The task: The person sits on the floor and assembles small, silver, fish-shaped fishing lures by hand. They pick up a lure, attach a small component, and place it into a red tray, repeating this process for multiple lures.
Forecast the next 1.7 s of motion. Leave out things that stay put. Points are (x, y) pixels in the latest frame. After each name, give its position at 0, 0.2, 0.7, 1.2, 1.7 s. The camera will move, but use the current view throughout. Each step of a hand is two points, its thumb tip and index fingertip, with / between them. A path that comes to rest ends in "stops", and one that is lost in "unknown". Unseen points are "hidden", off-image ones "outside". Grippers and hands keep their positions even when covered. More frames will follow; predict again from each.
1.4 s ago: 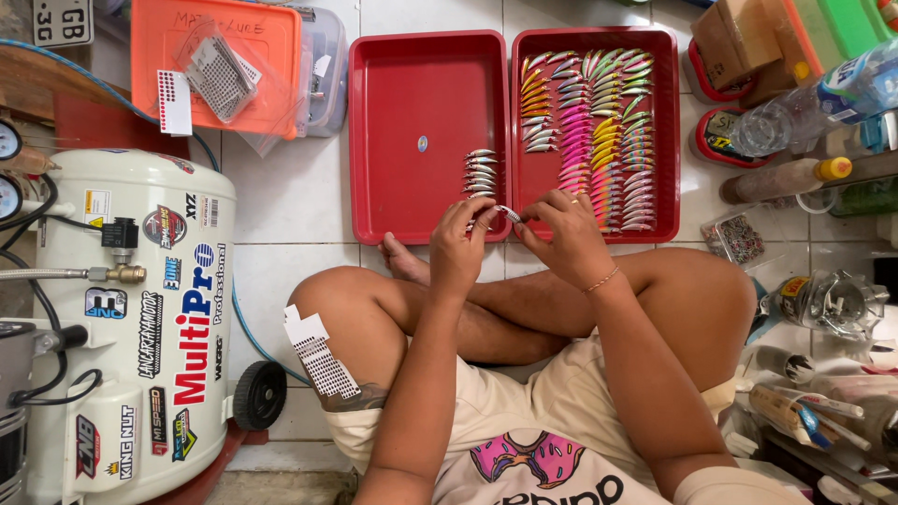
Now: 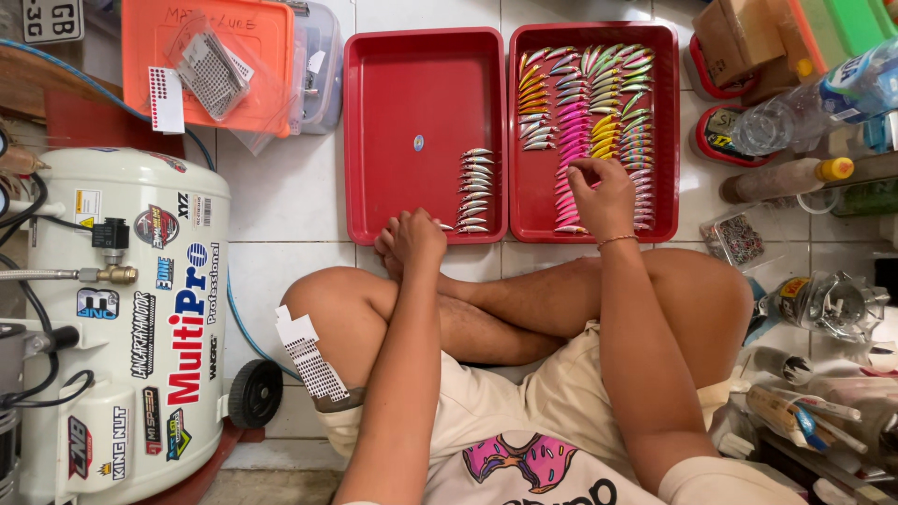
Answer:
small silver fishing lure: (442, 226) (449, 226) (441, 202) (436, 196) (433, 205)
red plastic tray with silver lures: (425, 136) (427, 134) (425, 111) stops
left hand: (435, 221)/(427, 226) (454, 240)/(448, 234) (458, 221)/(447, 212) (462, 215)/(460, 208) (463, 222)/(459, 220)
right hand: (570, 171)/(572, 166) (557, 180)/(558, 173) (551, 173)/(552, 168) (550, 149)/(554, 147) (551, 149)/(558, 149)

